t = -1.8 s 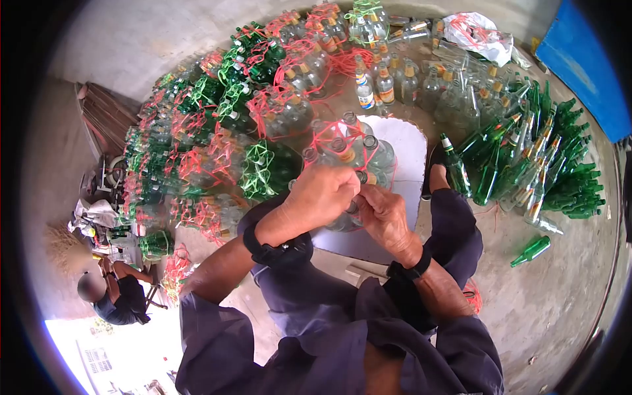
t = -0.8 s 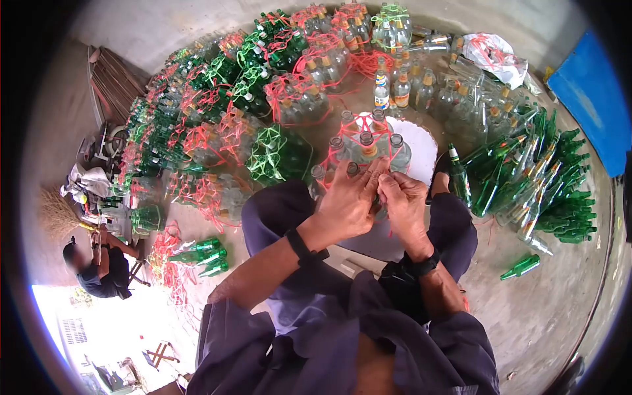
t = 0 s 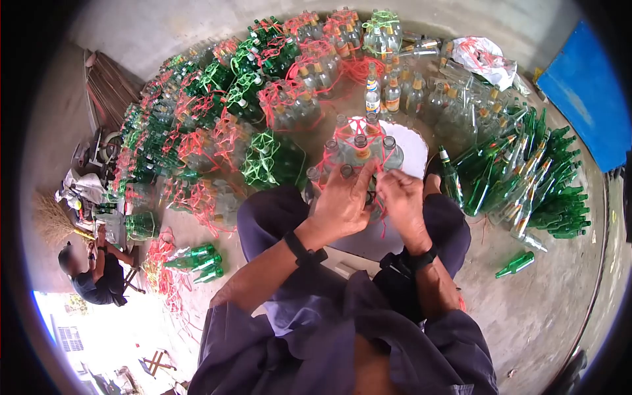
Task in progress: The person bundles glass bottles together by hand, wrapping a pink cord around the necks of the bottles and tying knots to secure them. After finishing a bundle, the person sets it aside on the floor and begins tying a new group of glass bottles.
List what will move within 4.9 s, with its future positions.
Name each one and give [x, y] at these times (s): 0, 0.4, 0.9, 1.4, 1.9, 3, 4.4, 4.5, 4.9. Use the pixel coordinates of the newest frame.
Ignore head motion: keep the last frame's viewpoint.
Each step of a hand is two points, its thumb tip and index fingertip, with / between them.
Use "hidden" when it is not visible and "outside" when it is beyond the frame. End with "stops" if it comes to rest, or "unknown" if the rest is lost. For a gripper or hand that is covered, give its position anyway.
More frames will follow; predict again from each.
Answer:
left hand: [369, 202]/[374, 158] [370, 202]/[375, 156] [374, 194]/[375, 178] [375, 191]/[373, 191] [378, 186]/[372, 184] [376, 189]/[376, 186] [369, 183]/[369, 179] stops
right hand: [386, 173]/[384, 191] [387, 173]/[385, 192] [388, 176]/[385, 192] [391, 179]/[385, 192] [426, 178]/[424, 171] [391, 193]/[389, 183] [384, 183]/[391, 190] stops

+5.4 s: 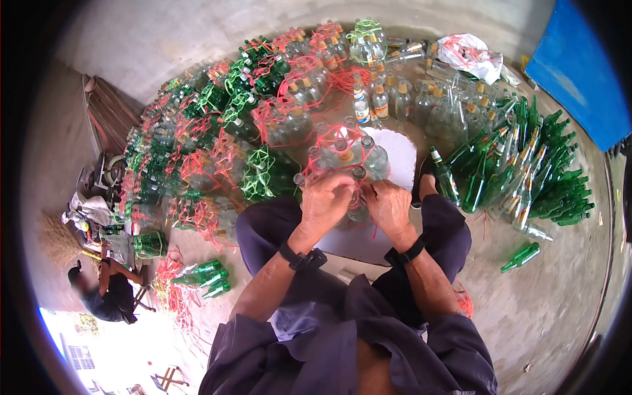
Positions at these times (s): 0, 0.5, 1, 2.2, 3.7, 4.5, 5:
left hand: [349, 187]/[350, 183] [351, 188]/[352, 184] [316, 217]/[314, 204] [258, 238]/[256, 233] [356, 198]/[356, 184] [360, 185]/[354, 182] [362, 182]/[351, 176]
right hand: [365, 188]/[371, 191] [364, 188]/[371, 192] [365, 183]/[372, 192] [369, 184]/[368, 185] [371, 183]/[366, 180] [377, 179]/[367, 175] [380, 179]/[363, 171]

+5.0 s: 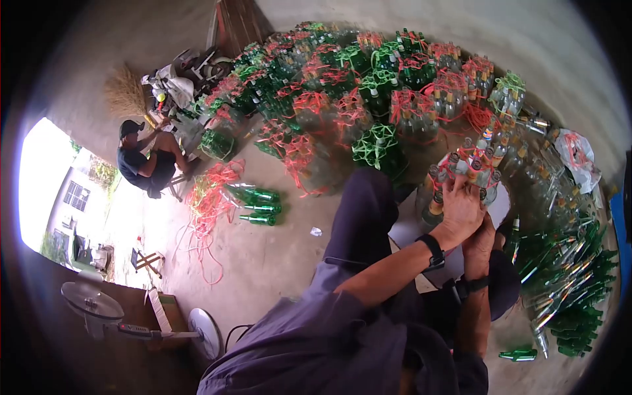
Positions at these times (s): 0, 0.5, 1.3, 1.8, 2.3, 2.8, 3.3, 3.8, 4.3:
right hand: [485, 211]/[477, 197] [483, 212]/[477, 199] [485, 213]/[479, 203] [484, 211]/[478, 200] [485, 210]/[480, 205] [482, 209]/[478, 208] stops

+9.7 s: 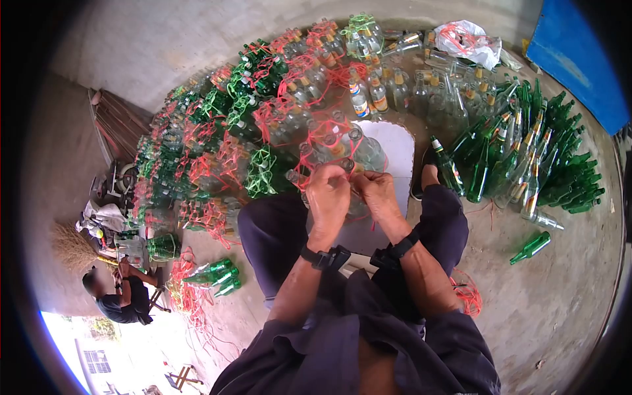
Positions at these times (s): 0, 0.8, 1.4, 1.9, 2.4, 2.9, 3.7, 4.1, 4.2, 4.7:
bundle of clear glass bottles tied with pink cord: [338, 170] [337, 169] [335, 169] [333, 171] [331, 171] [329, 174] [326, 169] stops
left hand: [341, 177]/[340, 172] [339, 177]/[339, 171] [340, 176]/[336, 162] [341, 176]/[334, 162] [340, 178]/[334, 163] [306, 173]/[301, 150] [311, 174]/[322, 144] [318, 172]/[331, 157] [320, 173]/[328, 162] [326, 179]/[327, 161]
right hand: [354, 175]/[351, 186] [361, 171]/[357, 178] [352, 179]/[347, 167] [350, 179]/[343, 169] [350, 181]/[349, 173] [351, 176]/[353, 172] [352, 176]/[355, 172] [351, 175]/[354, 172] [350, 176]/[353, 173] [363, 180]/[364, 178]

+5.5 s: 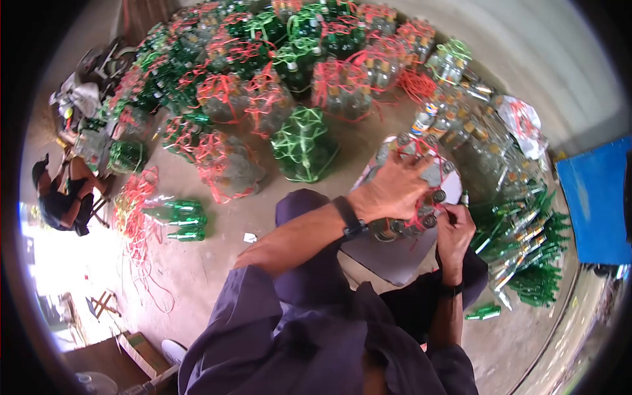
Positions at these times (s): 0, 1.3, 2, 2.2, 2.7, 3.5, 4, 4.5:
bundle of clear glass bottles tied with pink cord: [403, 190] [410, 188] [405, 187] [400, 188] [382, 184] [242, 135] [223, 222] [249, 243]
left hand: [413, 200]/[415, 188] [404, 193]/[411, 181] [409, 191]/[412, 178] [407, 196]/[407, 184] [389, 191]/[386, 177] [234, 117]/[239, 99] [215, 213]/[216, 199] [247, 241]/[248, 230]
right hand: [444, 213]/[444, 209] [437, 220]/[436, 215] [455, 212]/[448, 218] [455, 199]/[448, 214] [436, 177]/[431, 196] [253, 56]/[264, 92] [210, 200]/[228, 207] [248, 243]/[251, 241]

